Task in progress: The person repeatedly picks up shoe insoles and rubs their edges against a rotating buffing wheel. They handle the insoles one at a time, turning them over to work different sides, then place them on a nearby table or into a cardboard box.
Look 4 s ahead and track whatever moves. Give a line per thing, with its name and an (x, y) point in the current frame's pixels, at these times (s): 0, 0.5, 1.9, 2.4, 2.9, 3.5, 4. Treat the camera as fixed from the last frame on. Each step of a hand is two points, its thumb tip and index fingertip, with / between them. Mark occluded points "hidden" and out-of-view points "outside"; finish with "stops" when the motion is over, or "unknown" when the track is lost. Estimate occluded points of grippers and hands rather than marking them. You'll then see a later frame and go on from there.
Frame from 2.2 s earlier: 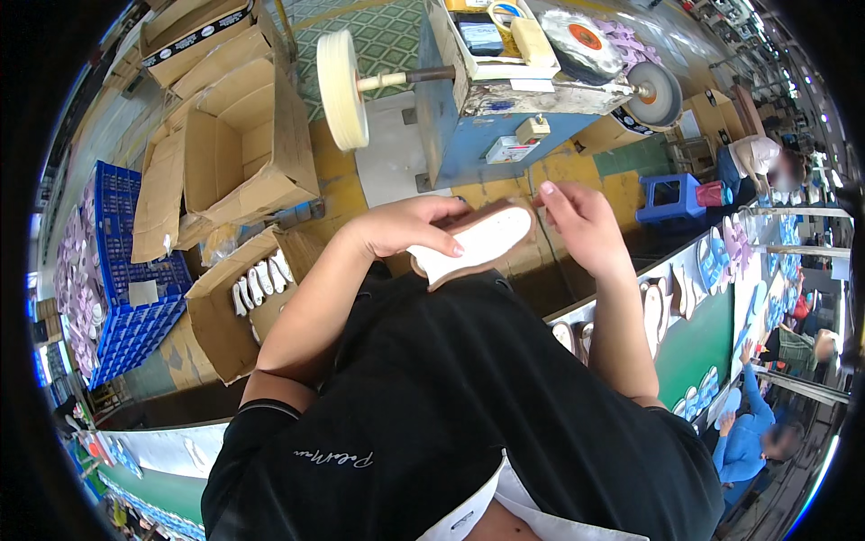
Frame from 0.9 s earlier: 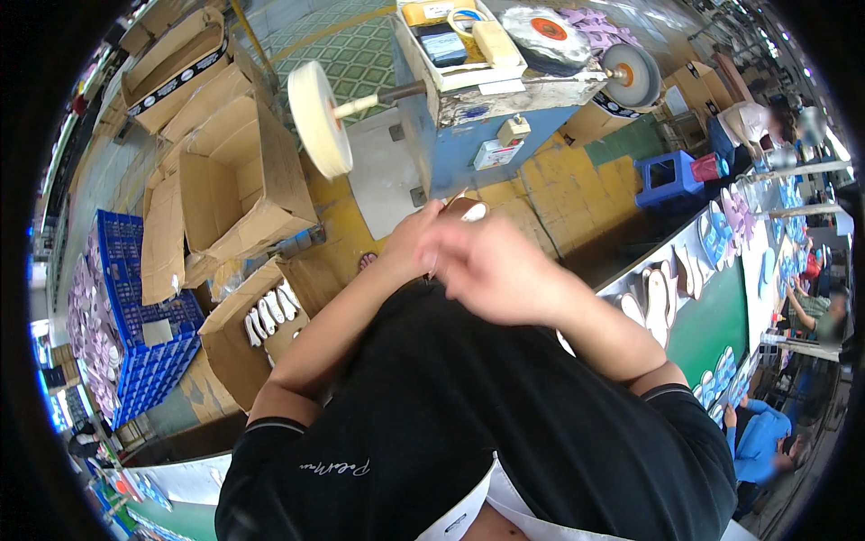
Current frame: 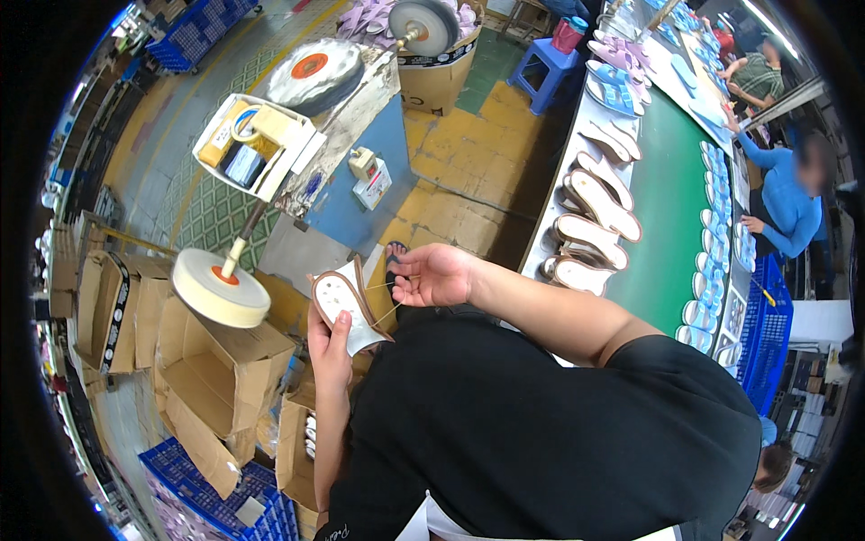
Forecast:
bundled pair of brown and white wedge insoles: (346, 308) (401, 244) (612, 112) stops
brown and white wedge insole: (622, 138) (622, 138) (622, 138) (625, 146) (610, 137) (621, 119) (466, 106)
brown and white wedge insole: (604, 143) (604, 143) (604, 143) (604, 143) (604, 143) (606, 131) (481, 139)
left hand: (341, 311)/(327, 285) (391, 233)/(395, 216) (360, 313)/(351, 313) (357, 314)/(351, 315) (358, 315)/(351, 315) (357, 310)/(348, 310) (374, 225)/(389, 217)
right hand: (396, 258)/(395, 268) (405, 251)/(414, 234) (614, 140)/(632, 133) (612, 164)/(622, 154) (610, 138)/(614, 147) (605, 137)/(623, 129) (493, 135)/(466, 133)

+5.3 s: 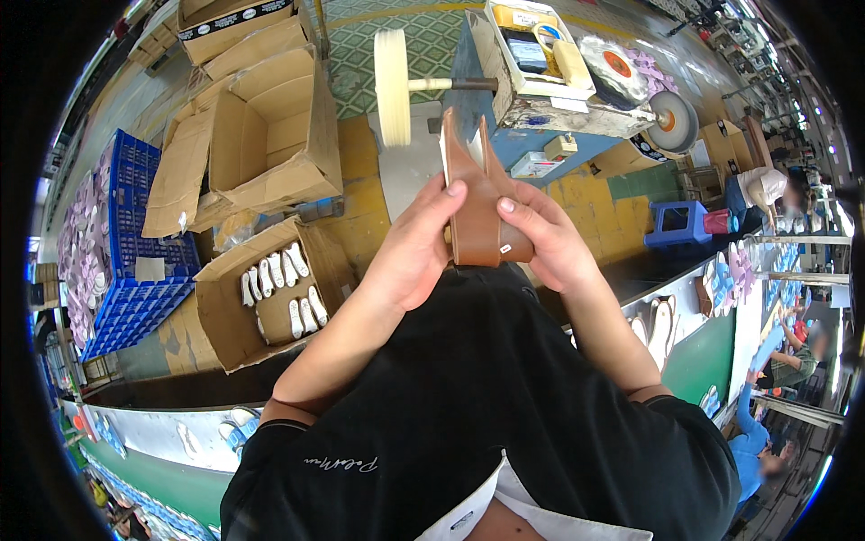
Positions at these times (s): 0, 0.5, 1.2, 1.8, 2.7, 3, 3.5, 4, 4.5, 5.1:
brown and white wedge insole: (457, 183) (399, 202) (395, 209) (446, 215) (443, 240) (439, 228) (429, 208) (442, 210) (436, 206) (443, 225)
brown and white wedge insole: (492, 206) (562, 182) (536, 194) (473, 202) (449, 236) (445, 226) (435, 206) (448, 207) (447, 200) (450, 224)
thin rubber band: hidden hidden hidden hidden hidden hidden hidden (566, 51) (536, 92) (467, 192)
left hand: (450, 176)/(478, 173) (364, 165)/(450, 159) (357, 173)/(438, 178) (440, 175)/(464, 167) (449, 243)/(460, 201) (447, 234)/(445, 201) (437, 202)/(435, 183) (451, 200)/(447, 180) (455, 197)/(443, 170) (452, 234)/(437, 198)
right hand: (500, 198)/(480, 187) (592, 175)/(536, 169) (558, 189)/(518, 185) (481, 216)/(495, 177) (464, 210)/(462, 177) (554, 116)/(553, 111) (551, 49)/(551, 45) (571, 42)/(572, 45) (461, 176)/(463, 173) (492, 151)/(482, 150)

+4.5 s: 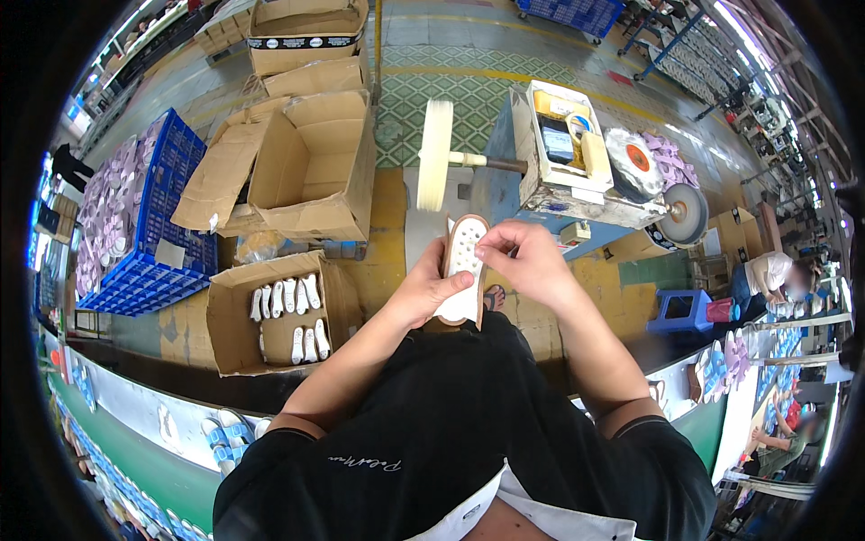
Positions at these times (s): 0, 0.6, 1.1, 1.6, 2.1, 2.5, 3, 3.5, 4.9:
brown and white wedge insole: (454, 275) (454, 294) (419, 281) (467, 288) (665, 337) (687, 391) stops
brown and white wedge insole: (465, 270) (462, 292) (423, 279) (463, 287) (661, 343) (684, 393) stops
brown and white wedge insole with a yellow spot: hidden hidden hidden hidden (560, 436) (560, 436) (560, 436) (561, 434) (515, 279)
thin rubber band: (559, 182) (483, 268) hidden hidden hidden hidden hidden hidden hidden
left hand: (472, 270)/(466, 242) (464, 301)/(456, 266) (424, 272)/(416, 244) (458, 269)/(460, 258) (491, 294)/(488, 280) (503, 305)/(499, 285) (731, 312)/(762, 326) (693, 360)/(729, 405) (520, 253)/(530, 254)
right hand: (481, 252)/(483, 250) (511, 235)/(502, 233) (516, 245)/(506, 250) (489, 300)/(494, 279) (661, 339)/(651, 331) (685, 399)/(679, 399) (672, 430)/(665, 438) (552, 457)/(570, 452) (527, 303)/(513, 291)

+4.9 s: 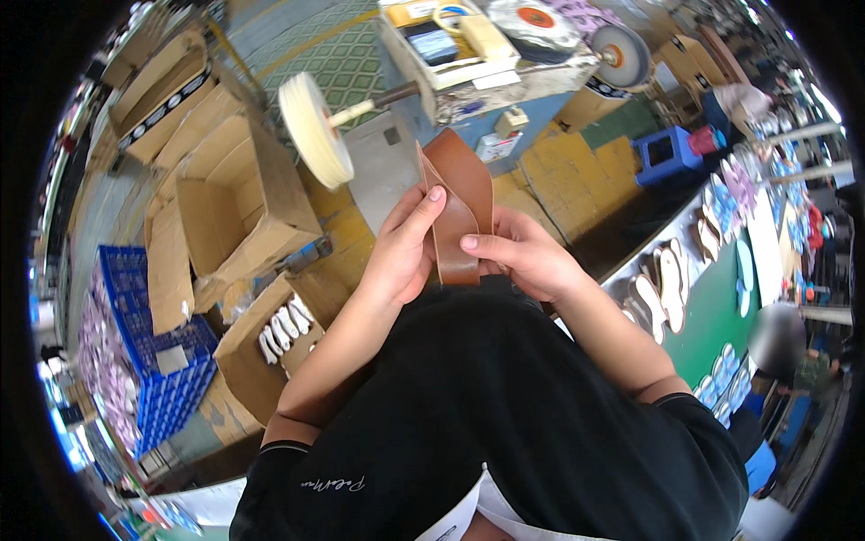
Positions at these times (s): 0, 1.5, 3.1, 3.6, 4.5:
brown and white wedge insole with a yellow spot: (443, 216) (423, 228) (327, 294) (337, 277) (382, 252)
brown and white wedge insole: (466, 189) (571, 240) (451, 229) (475, 235) (623, 269)
left hand: (432, 186)/(452, 177) (408, 185)/(466, 190) (302, 250)/(338, 275) (324, 241)/(350, 259) (385, 217)/(403, 237)
right hand: (464, 241)/(449, 229) (606, 229)/(543, 245) (510, 196)/(419, 234) (506, 266)/(495, 251) (652, 280)/(597, 265)

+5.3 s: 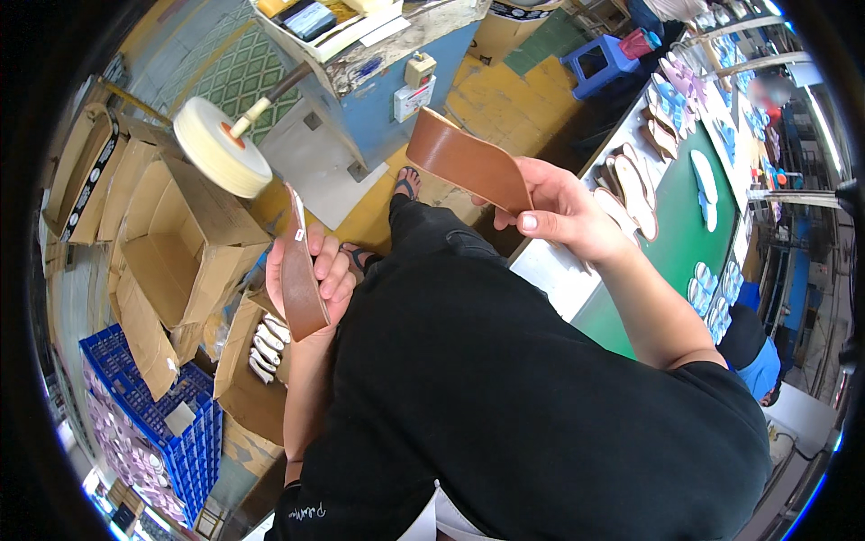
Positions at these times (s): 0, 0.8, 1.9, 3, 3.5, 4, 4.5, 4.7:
brown and white wedge insole with a yellow spot: (300, 270) (310, 292) (321, 291) (315, 290) (315, 291) (310, 290) (301, 286) (302, 278)
brown and white wedge insole: (470, 165) (396, 223) (405, 193) (402, 158) (414, 136) (413, 139) (395, 173) (401, 206)
left hand: (282, 236)/(308, 251) (262, 254)/(330, 251) (268, 263)/(335, 199) (269, 264)/(324, 216) (270, 265)/(325, 220) (266, 269)/(322, 222) (251, 279)/(305, 231) (253, 273)/(298, 212)
right hand: (518, 225)/(480, 172) (444, 195)/(447, 142) (418, 149)/(385, 174) (423, 158)/(390, 103) (444, 124)/(387, 99) (464, 104)/(376, 107) (418, 161)/(365, 138) (401, 205)/(357, 155)

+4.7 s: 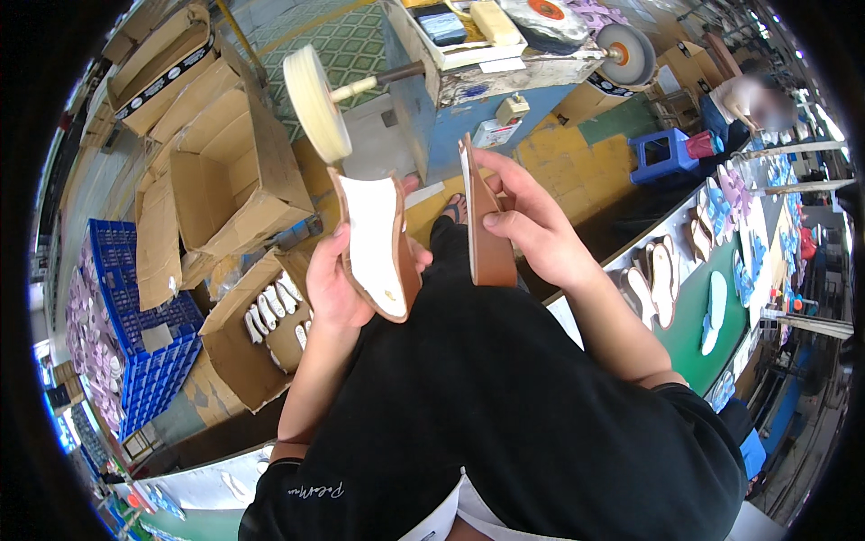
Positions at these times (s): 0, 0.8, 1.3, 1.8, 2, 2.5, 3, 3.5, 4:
brown and white wedge insole with a yellow spot: (374, 246) (396, 250) (396, 209) (452, 25) (456, 26) (457, 18) stops
brown and white wedge insole: (487, 219) (468, 241) (484, 239) (530, 229) (531, 232) (457, 218) (371, 182) stops
left hand: (330, 222)/(391, 188) (358, 225)/(417, 199) (365, 181)/(399, 170) (443, 6)/(442, 16) (452, 2)/(427, 17) (428, 195)/(432, 175) (351, 181)/(360, 173) (351, 173)/(360, 169) (351, 173)/(360, 166)
right hand: (489, 218)/(463, 162) (451, 184)/(423, 193) (481, 223)/(462, 195) (532, 222)/(519, 200) (529, 219)/(519, 197) (448, 208)/(435, 195) (360, 183)/(363, 188) (357, 172)/(357, 178) (364, 181)/(361, 182)

